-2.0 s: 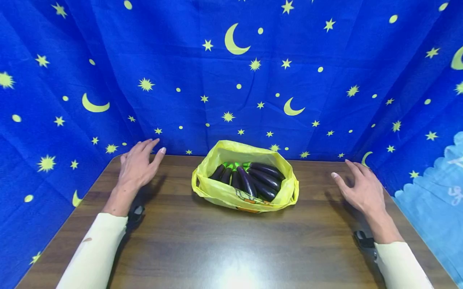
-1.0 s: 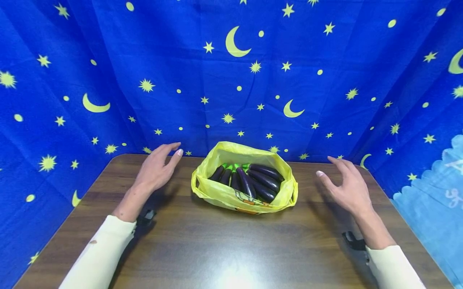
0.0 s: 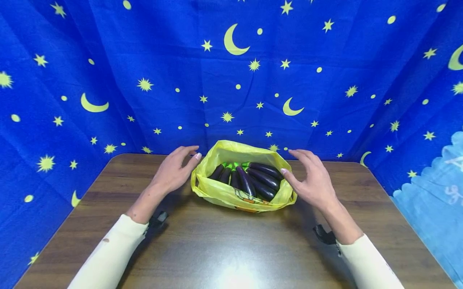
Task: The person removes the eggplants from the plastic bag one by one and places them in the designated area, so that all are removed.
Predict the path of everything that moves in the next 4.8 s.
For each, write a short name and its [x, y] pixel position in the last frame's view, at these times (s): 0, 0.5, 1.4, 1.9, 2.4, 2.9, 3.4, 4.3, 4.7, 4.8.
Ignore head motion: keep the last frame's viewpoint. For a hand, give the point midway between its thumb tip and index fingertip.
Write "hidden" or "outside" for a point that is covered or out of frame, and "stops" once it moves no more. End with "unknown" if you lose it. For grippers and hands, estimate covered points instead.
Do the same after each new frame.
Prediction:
dark purple eggplant: [246, 181] [246, 181] [246, 181] [246, 181] [243, 179] [241, 179] [241, 179] [253, 165] [264, 161] [267, 160]
left hand: [197, 151] [205, 151] [212, 153] [210, 154] [211, 155] [210, 154] [210, 155] stops
right hand: [284, 162] [267, 164] [245, 175] [242, 178] [241, 182] [242, 181] [242, 183] [253, 168] [264, 162] [267, 160]

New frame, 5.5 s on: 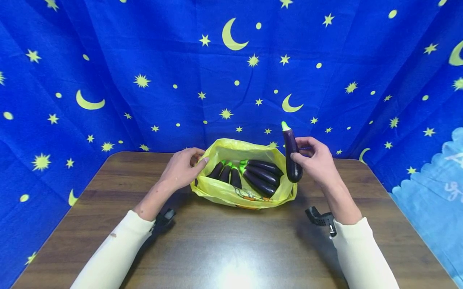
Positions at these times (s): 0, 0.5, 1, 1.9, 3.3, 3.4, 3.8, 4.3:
dark purple eggplant: [292, 153] [301, 155] [311, 167] [307, 172] [308, 178] stops
right hand: [291, 148] [300, 151] [310, 161] [308, 168] [306, 172] [306, 171] [308, 167] [299, 163]

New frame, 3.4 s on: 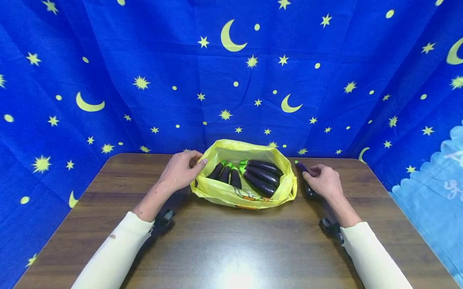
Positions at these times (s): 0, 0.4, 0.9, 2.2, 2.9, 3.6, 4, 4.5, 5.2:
right hand: [306, 171] [308, 167] [298, 163] [266, 177] [259, 185] [258, 189] [257, 192] [259, 188] [260, 186]

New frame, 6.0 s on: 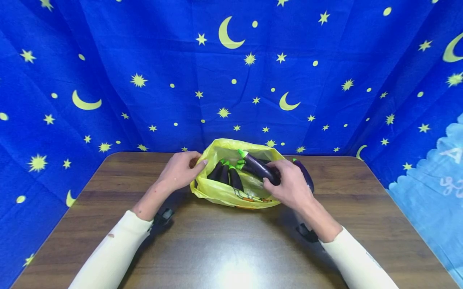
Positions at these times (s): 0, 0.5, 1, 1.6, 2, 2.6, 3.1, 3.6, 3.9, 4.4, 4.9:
dark purple eggplant: [260, 168] [265, 167] [275, 170] [283, 170] [290, 167] [302, 166] [308, 166] [312, 167] [314, 170] [317, 173] [315, 176]
right hand: [264, 174] [269, 174] [279, 177] [287, 176] [295, 174] [306, 170] [313, 170] [316, 170] [319, 172] [321, 176] [320, 179]

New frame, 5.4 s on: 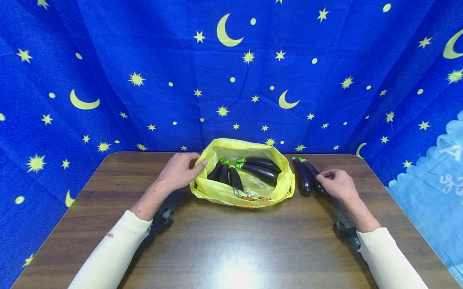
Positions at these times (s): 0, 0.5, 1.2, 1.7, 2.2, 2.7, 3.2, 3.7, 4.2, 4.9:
right hand: [319, 177] [318, 176] [316, 167] [299, 166] [272, 169] [261, 168] [261, 172] [262, 176] [263, 173] [266, 173]

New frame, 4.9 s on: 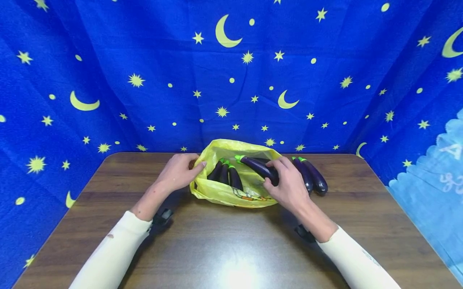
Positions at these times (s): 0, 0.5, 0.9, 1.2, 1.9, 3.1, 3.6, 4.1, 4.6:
dark purple eggplant: [260, 169] [270, 170] [282, 169] [292, 168] [312, 161] [327, 166] [328, 170] [325, 175] [325, 175]
right hand: [265, 173] [276, 176] [288, 175] [299, 175] [319, 167] [334, 170] [334, 174] stops

